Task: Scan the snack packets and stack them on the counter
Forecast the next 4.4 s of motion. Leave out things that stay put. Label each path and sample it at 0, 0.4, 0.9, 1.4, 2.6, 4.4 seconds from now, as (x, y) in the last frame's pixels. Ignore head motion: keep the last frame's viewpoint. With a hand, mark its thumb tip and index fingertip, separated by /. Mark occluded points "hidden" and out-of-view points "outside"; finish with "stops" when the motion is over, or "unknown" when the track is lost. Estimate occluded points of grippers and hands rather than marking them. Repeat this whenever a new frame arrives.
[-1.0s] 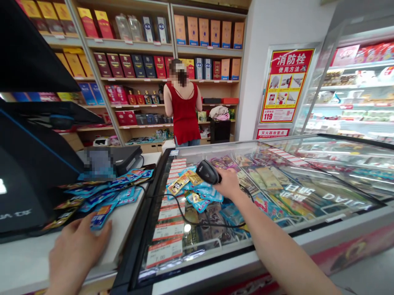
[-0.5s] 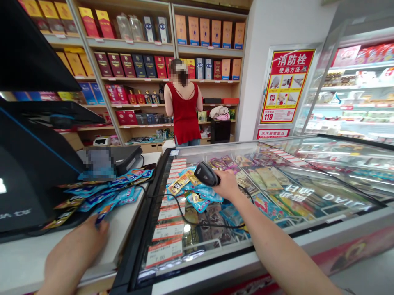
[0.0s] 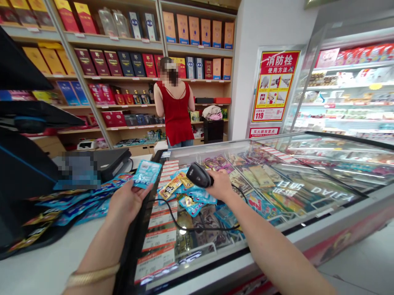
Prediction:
black barcode scanner: (199, 175) (199, 176) (195, 182) (195, 183) (199, 177) (196, 178)
blue snack packet: (147, 174) (163, 173) (168, 177) (167, 177) hidden hidden
blue snack packet: hidden hidden hidden hidden (131, 180) (143, 170)
left hand: (137, 181)/(138, 178) (164, 178)/(158, 180) (166, 180)/(162, 177) (165, 179)/(161, 176) (141, 183)/(141, 176) (131, 171)/(136, 171)
right hand: (204, 186)/(202, 178) (204, 186)/(202, 178) (200, 193)/(197, 185) (200, 192)/(198, 185) (205, 188)/(202, 180) (201, 189)/(200, 183)

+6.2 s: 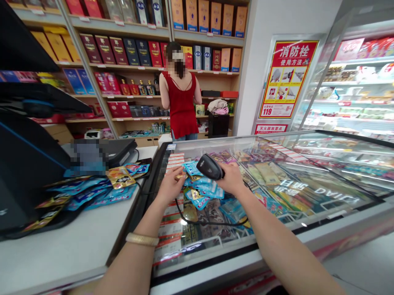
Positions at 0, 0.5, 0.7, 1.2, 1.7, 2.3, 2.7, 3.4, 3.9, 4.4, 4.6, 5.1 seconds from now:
black barcode scanner: (209, 167) (209, 168) (209, 168) (207, 169) (207, 169) (205, 169) (205, 169) (215, 161) (213, 163) (210, 165) stops
gold snack packet: (120, 177) (120, 177) (117, 175) (121, 174) (141, 158) (182, 155) (184, 156) (195, 171) stops
bunch of gold snack packets: hidden hidden hidden hidden hidden hidden hidden hidden (54, 203) (79, 178) (79, 177) (153, 173)
left hand: (185, 175)/(186, 168) (151, 181)/(144, 176) (150, 184)/(138, 180) (149, 185)/(137, 182) (147, 171)/(142, 164) (170, 172)/(173, 167) (174, 173)/(176, 168) (189, 174)/(185, 162) (134, 169)/(133, 164) (85, 184)/(73, 181) (76, 183)/(72, 179) (140, 181)/(142, 176)

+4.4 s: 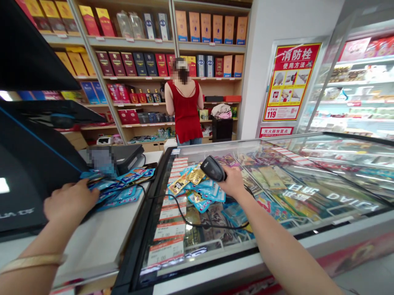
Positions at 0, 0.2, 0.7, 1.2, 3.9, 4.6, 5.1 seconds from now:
black barcode scanner: (212, 169) (212, 169) (211, 169) (209, 170) (213, 168) (204, 178) (204, 178)
bunch of gold snack packets: (94, 181) (93, 180) (158, 177) (174, 161) (225, 214) stops
blue snack packet: hidden hidden hidden hidden (161, 172) (174, 174) (175, 174)
left hand: (98, 187)/(88, 184) (90, 185)/(87, 182) (146, 184)/(148, 179) (166, 171)/(166, 170) (162, 176)/(160, 177) (173, 174)/(169, 171) (175, 174)/(171, 171)
right hand: (217, 179)/(217, 175) (217, 179)/(216, 174) (216, 179)/(215, 175) (215, 181)/(213, 174) (218, 179)/(217, 174) (212, 189)/(209, 182) (212, 189)/(209, 183)

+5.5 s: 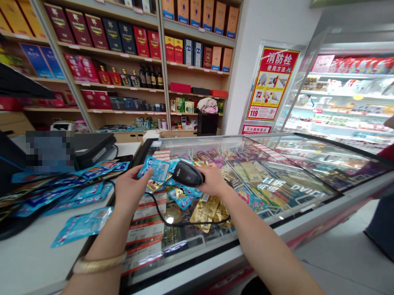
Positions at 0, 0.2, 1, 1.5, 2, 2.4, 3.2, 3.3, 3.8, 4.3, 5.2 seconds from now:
black barcode scanner: (188, 174) (190, 170) (201, 159) (196, 165) (193, 167) (194, 166) (190, 173) (190, 173) (189, 173) (194, 169) (194, 168)
blue snack packet: (155, 169) (155, 169) (186, 164) hidden hidden hidden hidden hidden hidden hidden hidden
light blue snack packet: (83, 225) (83, 225) (83, 225) (83, 224) (105, 191) (123, 163) (158, 168) (158, 168) (159, 169) (167, 168) (169, 171)
right hand: (194, 184)/(193, 179) (196, 181)/(195, 175) (204, 171)/(204, 165) (200, 176)/(199, 170) (200, 178)/(198, 173) (200, 177)/(198, 170) (196, 183)/(196, 179) (196, 183)/(195, 179) (195, 183)/(196, 179) (198, 180)/(196, 173) (198, 178)/(198, 174)

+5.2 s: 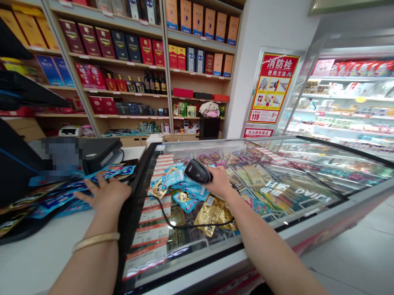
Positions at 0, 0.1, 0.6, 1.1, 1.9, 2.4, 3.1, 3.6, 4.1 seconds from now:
black barcode scanner: (198, 172) (198, 171) (198, 171) (194, 175) (194, 175) (210, 160) (209, 161) (206, 164) (201, 167)
blue snack packet: (113, 173) (113, 172) (138, 160) (162, 166) (164, 166) (176, 167) (171, 177) stops
left hand: (130, 179)/(120, 178) (129, 179)/(118, 174) (138, 166)/(128, 161) (159, 171)/(153, 169) (161, 172)/(154, 169) (172, 173)/(167, 167) (146, 173)/(142, 168) unknown
right hand: (202, 182)/(202, 177) (202, 182)/(201, 176) (203, 181)/(201, 175) (200, 185)/(199, 180) (200, 184)/(200, 181) (212, 171)/(213, 167) (211, 172)/(212, 167) (209, 175)/(209, 169) (205, 178)/(205, 173)

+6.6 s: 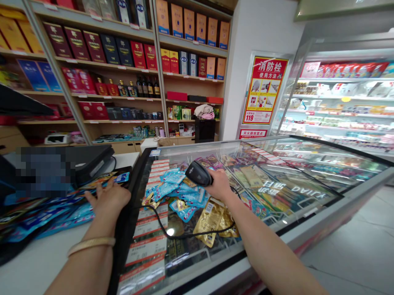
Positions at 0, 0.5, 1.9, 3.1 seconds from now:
black barcode scanner: (198, 174) (198, 172) (190, 179) (206, 166)
blue snack packet: (121, 178) hidden (156, 168) (174, 176)
right hand: (203, 184)/(202, 178) (202, 184)/(202, 179) (196, 191)/(196, 185) (209, 177)/(209, 171)

